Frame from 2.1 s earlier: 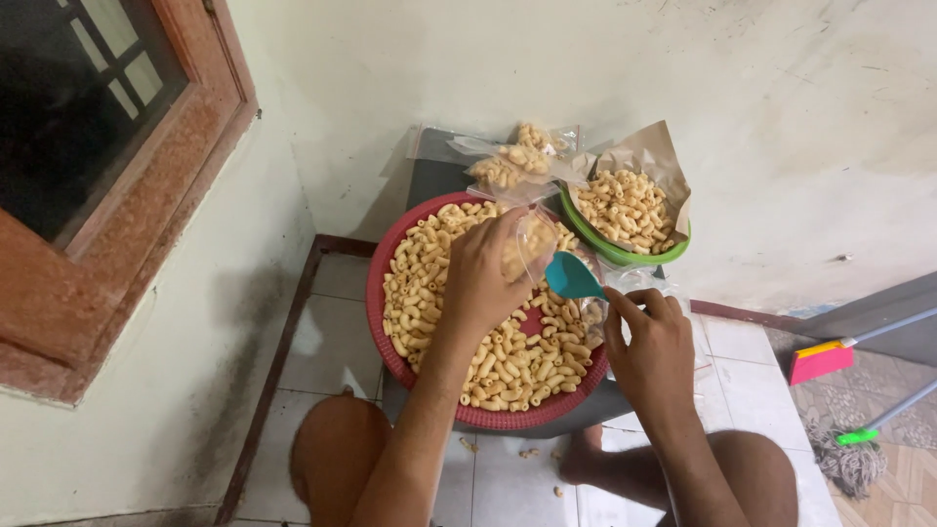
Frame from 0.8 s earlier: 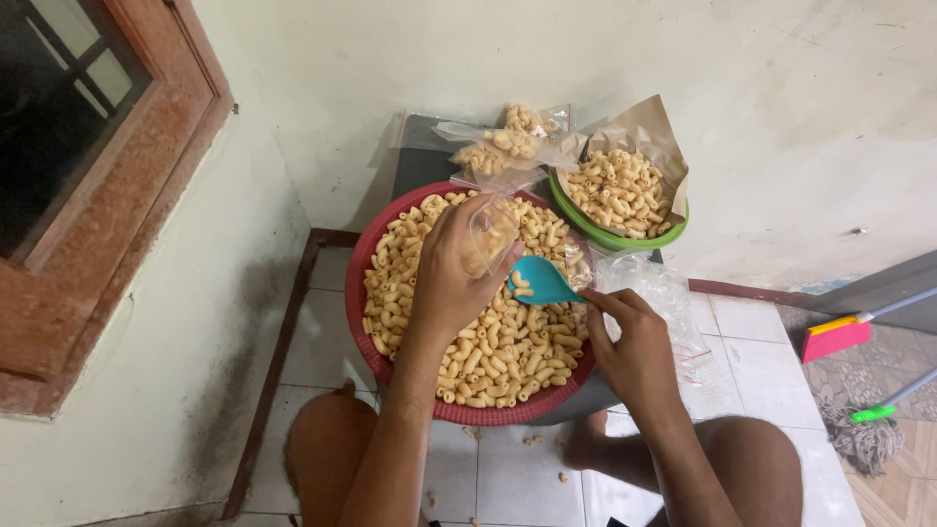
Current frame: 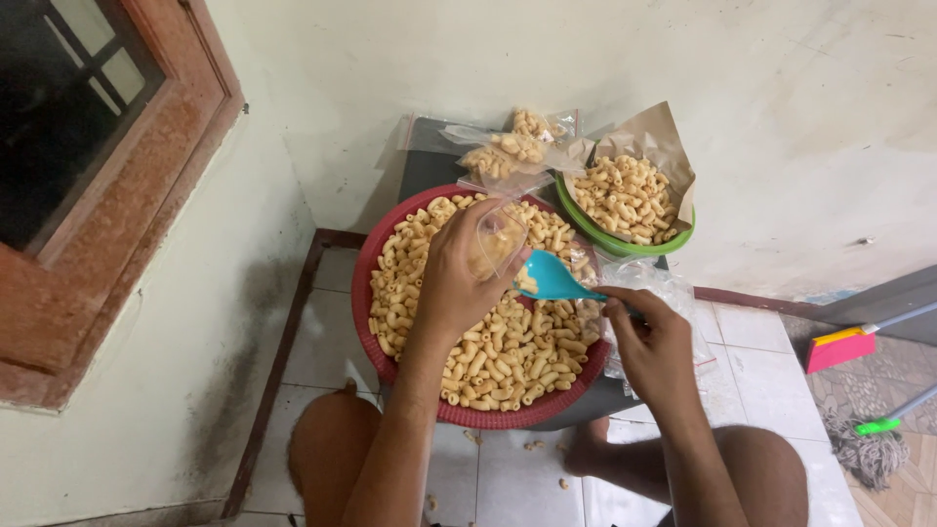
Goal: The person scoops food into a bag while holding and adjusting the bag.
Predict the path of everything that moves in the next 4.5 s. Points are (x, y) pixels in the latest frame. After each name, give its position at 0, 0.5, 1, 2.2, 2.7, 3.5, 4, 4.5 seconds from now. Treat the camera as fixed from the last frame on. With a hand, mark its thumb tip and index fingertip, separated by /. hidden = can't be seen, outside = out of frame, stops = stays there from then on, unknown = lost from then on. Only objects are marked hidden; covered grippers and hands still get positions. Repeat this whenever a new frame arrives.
teal plastic spoon: (559, 281) (574, 221) (577, 221) (546, 299) (542, 304) (544, 297) (581, 246) (552, 221)
right hand: (611, 299)/(596, 287) (635, 276)/(621, 239) (634, 286)/(624, 250) (590, 310)/(579, 305) (588, 315)/(578, 305) (590, 310)/(578, 304) (649, 279)/(631, 263) (609, 281)/(595, 248)

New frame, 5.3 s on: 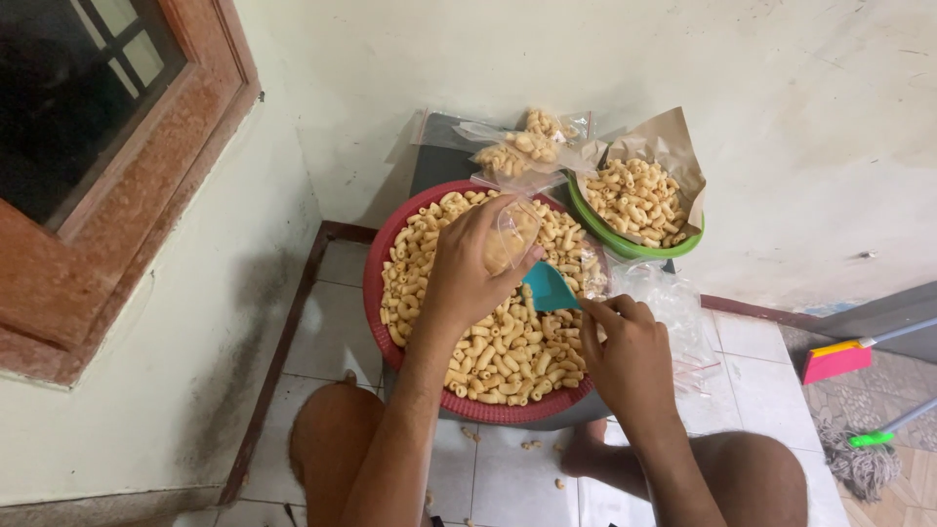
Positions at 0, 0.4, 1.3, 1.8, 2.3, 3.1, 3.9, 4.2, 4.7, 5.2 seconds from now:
teal plastic spoon: (555, 291) (564, 299) (554, 301) (554, 305) (562, 302) (589, 269) (584, 216) (571, 284) (547, 301) (598, 257)
small clear plastic bag of macaroni snacks: (511, 239) (534, 247) (515, 241) stops
left hand: (540, 258)/(515, 198) (556, 271)/(542, 211) (539, 268)/(522, 202) (541, 264)/(524, 200) (540, 265)/(525, 202) (536, 266)/(524, 202) (543, 259)/(523, 207) (532, 267)/(522, 201) stops
right hand: (588, 316)/(580, 307) (609, 315)/(596, 304) (594, 316)/(583, 309) (596, 317)/(585, 308) (607, 313)/(598, 307) (653, 292)/(639, 282) (639, 280)/(631, 244) (608, 307)/(603, 296) (587, 310)/(574, 303) (656, 289)/(640, 277)

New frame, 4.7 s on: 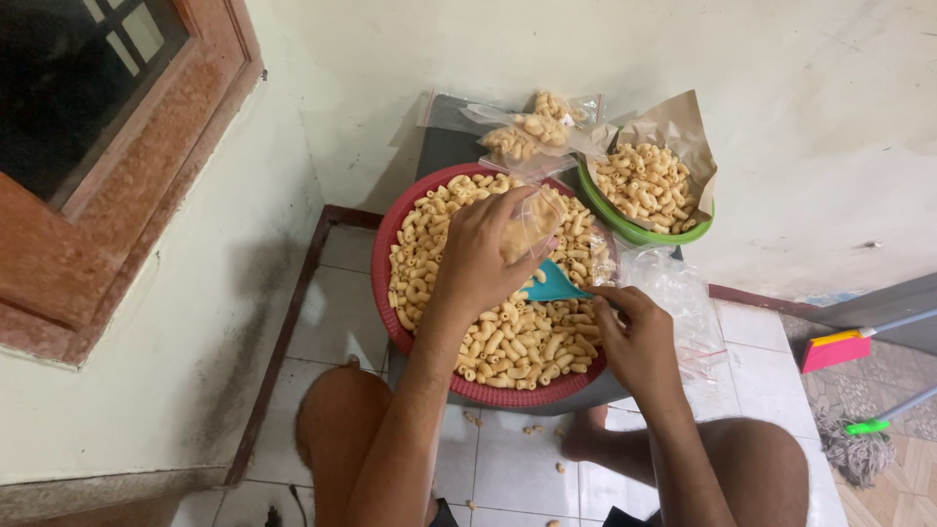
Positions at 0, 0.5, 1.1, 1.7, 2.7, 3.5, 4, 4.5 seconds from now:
teal plastic spoon: (558, 287) (613, 243) (612, 204) (606, 242) (575, 273) (617, 200) (564, 278) (584, 267)
right hand: (599, 297)/(585, 290) (671, 276)/(655, 264) (676, 260)/(666, 234) (652, 280)/(642, 264) (618, 294)/(610, 285) (677, 260)/(668, 230) (602, 304)/(595, 294) (631, 292)/(617, 281)

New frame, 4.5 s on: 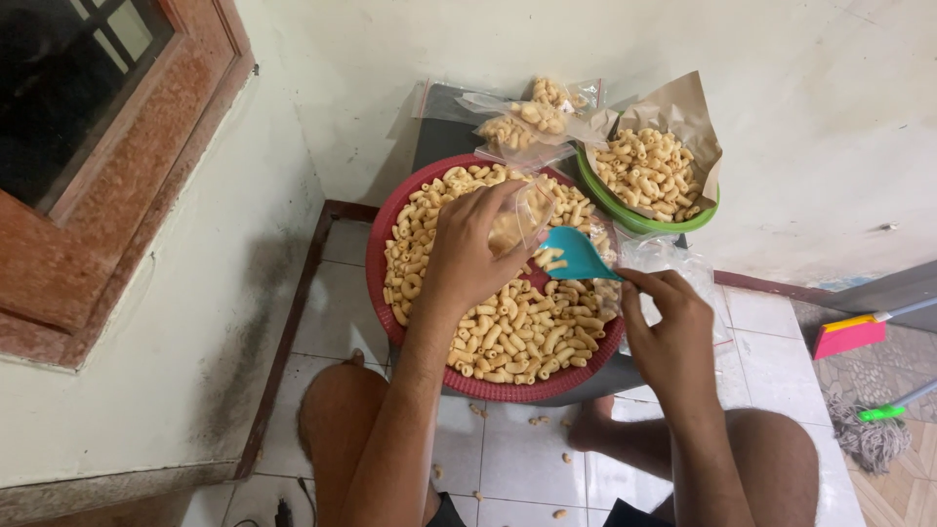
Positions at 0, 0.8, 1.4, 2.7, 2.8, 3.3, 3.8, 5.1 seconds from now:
teal plastic spoon: (581, 259) (606, 193) (594, 190) (605, 207) (624, 197) (584, 211) (559, 250) (636, 208)
small clear plastic bag of macaroni snacks: (520, 218) (521, 218) (521, 217) (506, 207) (502, 206) (497, 205) (497, 205) (535, 226)
left hand: (540, 245)/(527, 187) (545, 235)/(526, 189) (544, 236)/(525, 188) (539, 220)/(511, 160) (536, 220)/(509, 158) (525, 218)/(498, 162) (533, 218)/(499, 158) (550, 251)/(540, 181)
right hand: (630, 284)/(615, 272) (668, 247)/(658, 216) (655, 252)/(647, 217) (640, 254)/(628, 233) (656, 244)/(647, 220) (612, 261)/(599, 238) (599, 282)/(586, 264) (706, 262)/(691, 235)

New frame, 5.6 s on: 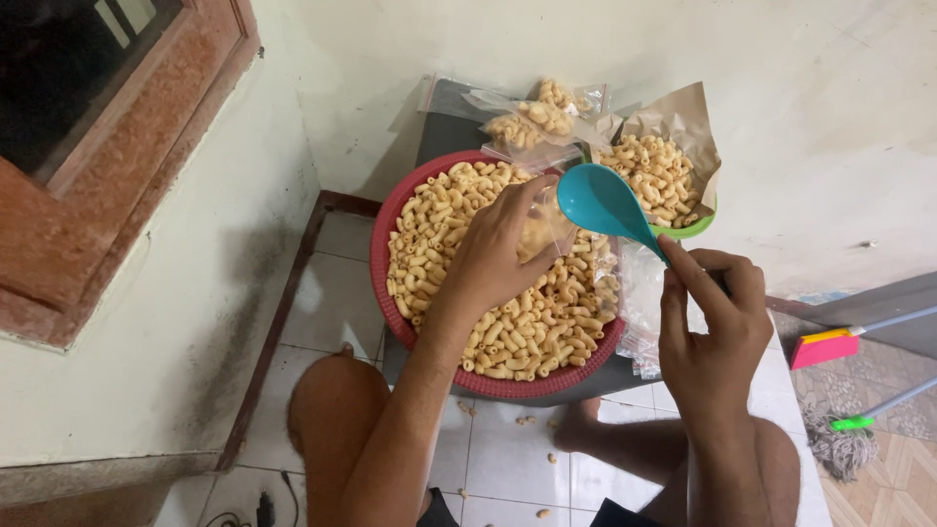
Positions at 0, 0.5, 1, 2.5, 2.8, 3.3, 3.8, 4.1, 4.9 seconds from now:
teal plastic spoon: (612, 209) (584, 255) (579, 266) (573, 268) (581, 263) (572, 268) (612, 241) (620, 190) (563, 269)
right hand: (678, 273)/(667, 238) (622, 292)/(612, 272) (621, 292)/(610, 278) (615, 288)/(600, 278) (629, 286)/(615, 273) (617, 290)/(602, 276) (670, 271)/(654, 258) (676, 251)/(664, 218) (603, 284)/(589, 273)

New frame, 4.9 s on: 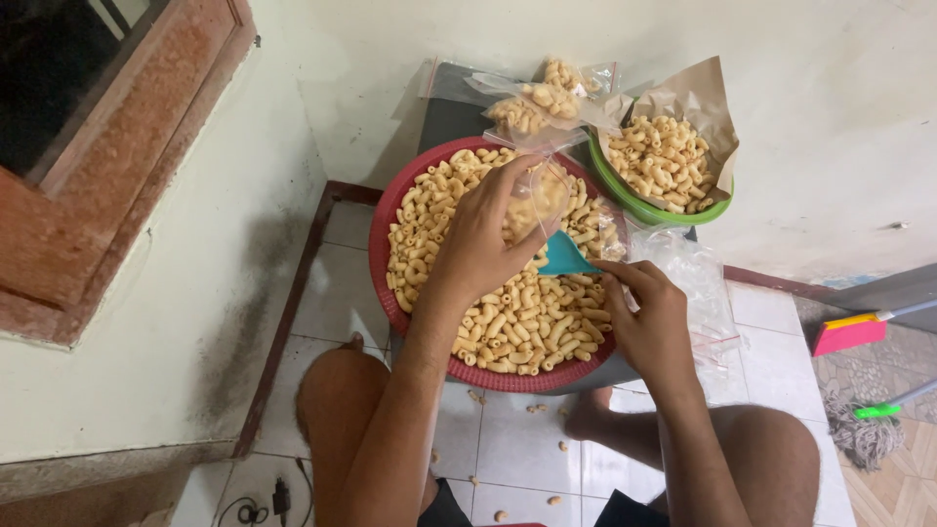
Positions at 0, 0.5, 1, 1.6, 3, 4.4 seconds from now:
teal plastic spoon: (567, 259) (588, 249) (628, 180) (629, 182) (573, 257) (647, 182)
right hand: (609, 275)/(594, 263) (639, 272)/(626, 259) (691, 242)/(682, 214) (693, 246)/(682, 216) (618, 273)/(605, 262) (722, 230)/(701, 208)

